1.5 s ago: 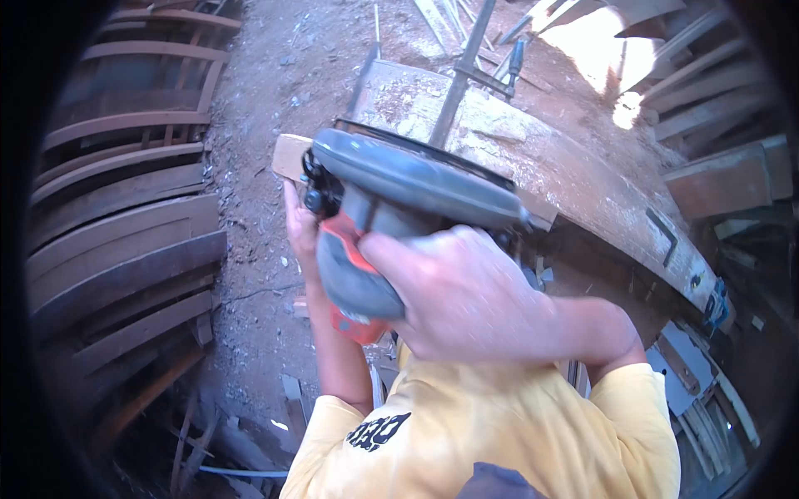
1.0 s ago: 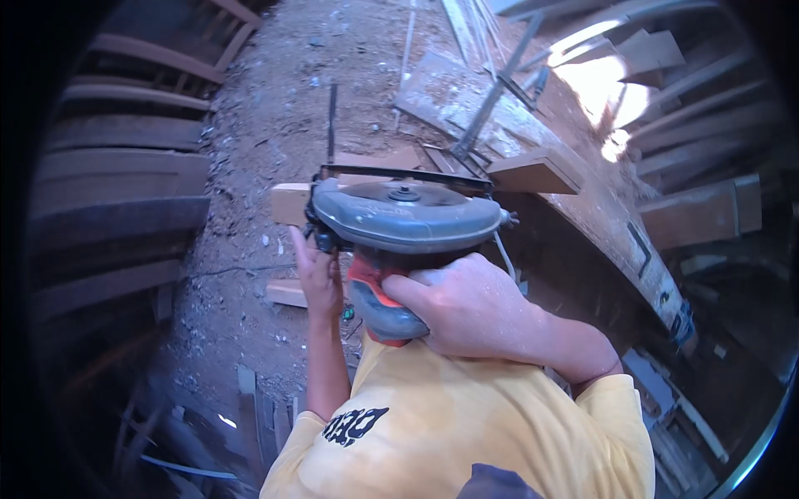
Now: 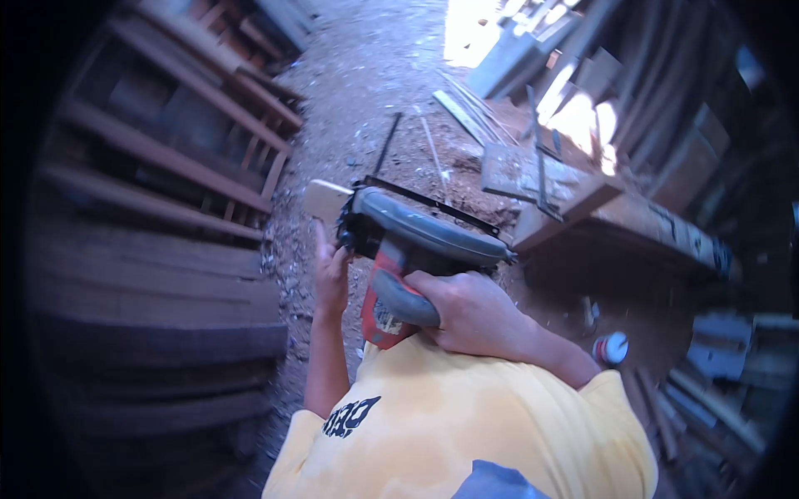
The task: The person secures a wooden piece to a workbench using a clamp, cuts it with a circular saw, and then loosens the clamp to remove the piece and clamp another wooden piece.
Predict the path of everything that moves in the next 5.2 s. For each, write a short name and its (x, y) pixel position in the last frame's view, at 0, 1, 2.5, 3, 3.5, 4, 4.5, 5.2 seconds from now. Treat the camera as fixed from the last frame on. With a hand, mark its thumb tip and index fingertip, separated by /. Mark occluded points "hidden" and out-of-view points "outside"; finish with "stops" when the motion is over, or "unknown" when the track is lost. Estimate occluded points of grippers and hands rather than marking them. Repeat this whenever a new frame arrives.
red and grey circular saw: (406, 243) (345, 93) (568, 128) (588, 144) (592, 147) (593, 149) stops
left hand: (348, 246)/(322, 220) (302, 101)/(300, 93) (578, 127)/(601, 140) (595, 149)/(616, 168) (599, 152)/(619, 173) (605, 155)/(618, 174) (609, 153)/(621, 176) (613, 155)/(624, 177)
right hand: (428, 324)/(420, 291) (332, 103)/(337, 81) (553, 87)/(560, 100) (585, 106)/(585, 120) (588, 106)/(590, 122) (591, 107)/(596, 124) (589, 108)/(600, 124) (595, 113)/(600, 122)

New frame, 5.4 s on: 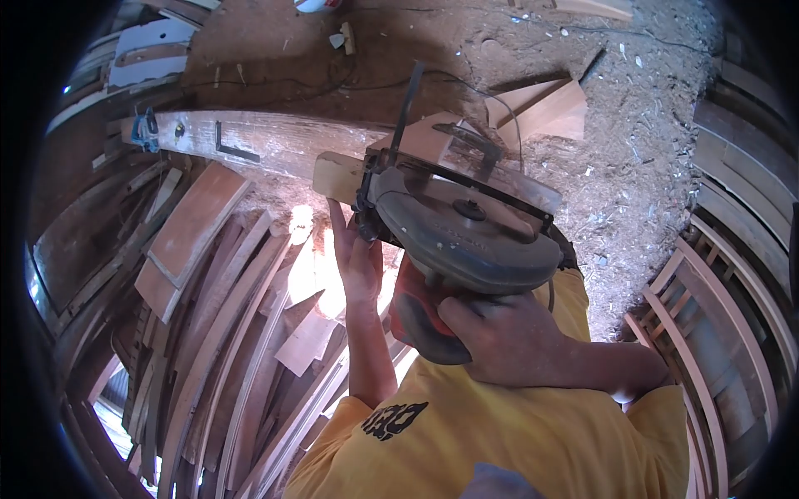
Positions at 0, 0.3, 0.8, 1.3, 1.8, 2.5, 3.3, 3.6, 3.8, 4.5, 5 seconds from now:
red and grey circular saw: (449, 241) (445, 238) (437, 235) (426, 231) (418, 227) (402, 223) (378, 217) (351, 207) (319, 194) (284, 313) (673, 200)
left hand: (367, 233)/(335, 195) (365, 230)/(333, 193) (360, 228)/(329, 193) (352, 227)/(322, 191) (344, 225)/(316, 188) (335, 220)/(306, 185) (326, 213)/(284, 179) (299, 206)/(279, 180) (289, 210)/(267, 180) (234, 319)/(183, 287) (403, 249)/(366, 221)
right hand: (459, 335)/(458, 318) (454, 336)/(455, 317) (448, 328)/(441, 310) (434, 329)/(430, 311) (428, 324)/(417, 304) (410, 321)/(399, 296) (385, 314)/(369, 285) (350, 297)/(335, 274) (298, 272)/(290, 251) (342, 397)/(313, 380) (700, 299)/(705, 275)

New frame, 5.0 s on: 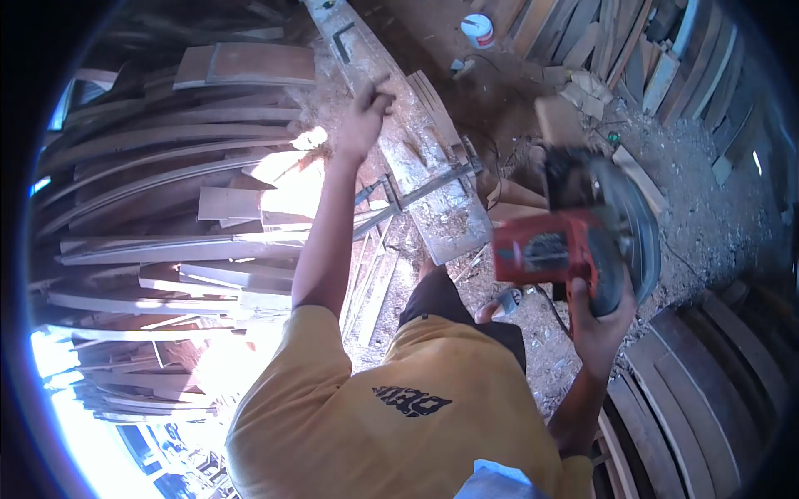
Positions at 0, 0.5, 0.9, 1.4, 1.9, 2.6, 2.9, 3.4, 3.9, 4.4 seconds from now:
red and grey circular saw: (584, 237) (604, 304) (589, 313) (551, 306) (544, 281) stops
curved wooden piece: (434, 112) (434, 112) (434, 112) (434, 112) (434, 112) (434, 112) (452, 117) (442, 112) (439, 109) (434, 105)
metal bar clamp: (406, 200) (406, 200) (406, 200) (406, 200) (406, 200) (405, 213) (413, 230) (407, 229) (409, 232) (397, 219)
left hand: (394, 101)/(392, 80) (401, 302)/(402, 291) (356, 344)/(359, 339) (360, 324)/(360, 322) (368, 317)/(370, 311) (359, 201)/(356, 184) (366, 201)/(364, 198) (363, 206)/(358, 208) (369, 200)/(363, 201) (372, 207)/(364, 201)
right hand: (579, 280)/(590, 259) (603, 301)/(606, 301) (579, 305)/(585, 306) (535, 304)/(539, 303) (506, 296)/(509, 294) (400, 94)/(432, 75) (411, 91)/(427, 80) (416, 94)/(430, 85) (417, 90)/(432, 82) (505, 159)/(506, 157)

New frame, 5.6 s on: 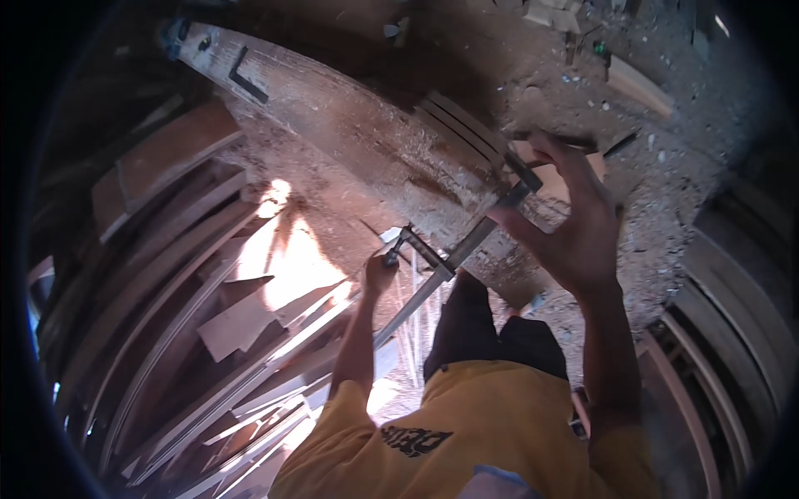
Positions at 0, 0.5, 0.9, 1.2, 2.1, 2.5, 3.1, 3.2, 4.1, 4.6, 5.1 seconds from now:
curved wooden piece: (464, 132) (466, 135) (462, 137) (453, 142) (440, 101) (456, 137) (454, 168) (461, 153) (454, 66) (470, 87) (494, 128)
metal bar clamp: (449, 266) (467, 275) (468, 268) (466, 258) (465, 250) (462, 249) (460, 253) (461, 256) (461, 258) stops
left hand: (399, 261)/(389, 267) (392, 272)/(379, 265) (379, 261)/(390, 274) (369, 268)/(380, 268) (374, 266)/(388, 270) (374, 264)/(388, 267) (376, 266)/(388, 269) (378, 269)/(389, 272) (364, 276)/(375, 274) stops
right hand: (506, 205)/(538, 142) (452, 148)/(466, 121) (458, 156)/(478, 132) (445, 161)/(479, 144) (431, 103)/(484, 86) (535, 254)/(557, 225) (441, 185)/(450, 146) (440, 158)/(457, 125) (427, 123)/(443, 120) (449, 137)/(463, 131) (466, 159)/(478, 143)

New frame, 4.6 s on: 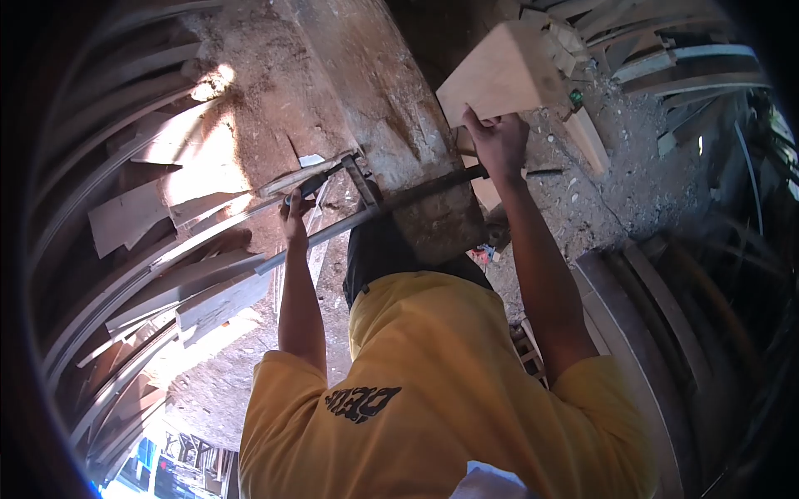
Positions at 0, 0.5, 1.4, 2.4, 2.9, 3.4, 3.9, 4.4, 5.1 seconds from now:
curved wooden piece: (497, 81) (484, 117) (492, 138) (496, 121) (501, 112) (498, 111) (459, 123) (456, 129) (500, 111)
left hand: (295, 191)/(303, 195) (296, 192)/(305, 195) (298, 194)/(307, 197) (294, 193)/(307, 193) (306, 198)/(299, 189) (313, 196)/(307, 183) (321, 195)/(323, 186) (323, 197)/(327, 190) (325, 191)/(335, 182)
right hand: (468, 110)/(478, 111) (456, 129)/(470, 122) (459, 137)/(478, 128) (445, 124)/(460, 118) (451, 123)/(465, 116) (450, 123)/(463, 117) (449, 128)/(467, 111) (445, 129)/(458, 109) (450, 124)/(462, 118)

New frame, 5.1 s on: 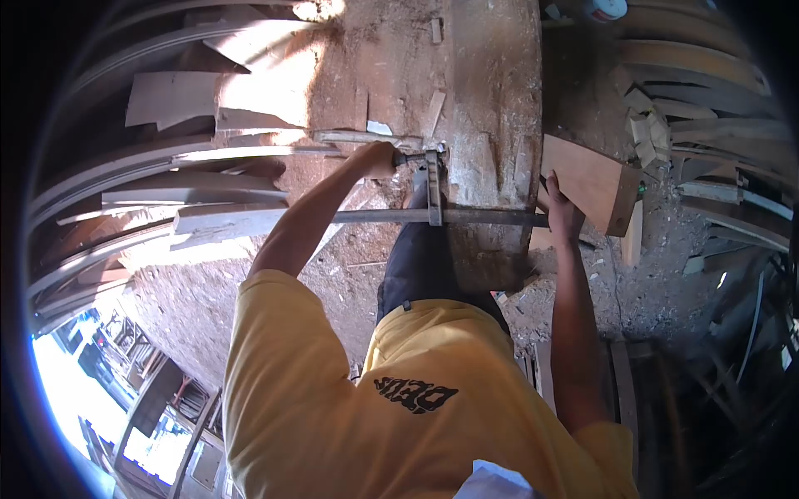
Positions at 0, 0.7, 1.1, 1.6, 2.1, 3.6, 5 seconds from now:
red and grey circular saw: (524, 288) (524, 288) (524, 288) (524, 288) (524, 288) (520, 317) (605, 423)
curved wooden piece: (587, 181) (591, 181) (591, 184) (578, 196) (552, 161) (566, 146) (566, 146)
metal bar clamp: (434, 216) (434, 215) (434, 216) (429, 220) (413, 208) (406, 159) (476, 315)
left hand: (390, 171)/(403, 165) (404, 141)/(411, 107) (408, 152)/(399, 152) (396, 166)/(399, 165) (392, 176)/(401, 175) (393, 154)/(388, 148) (556, 260)/(578, 176)
right hand: (549, 175)/(558, 173) (550, 175)/(560, 173) (550, 174)/(559, 173) (549, 185)/(551, 177) (548, 194)/(576, 193) (505, 309)/(512, 303) (548, 449)/(574, 440)

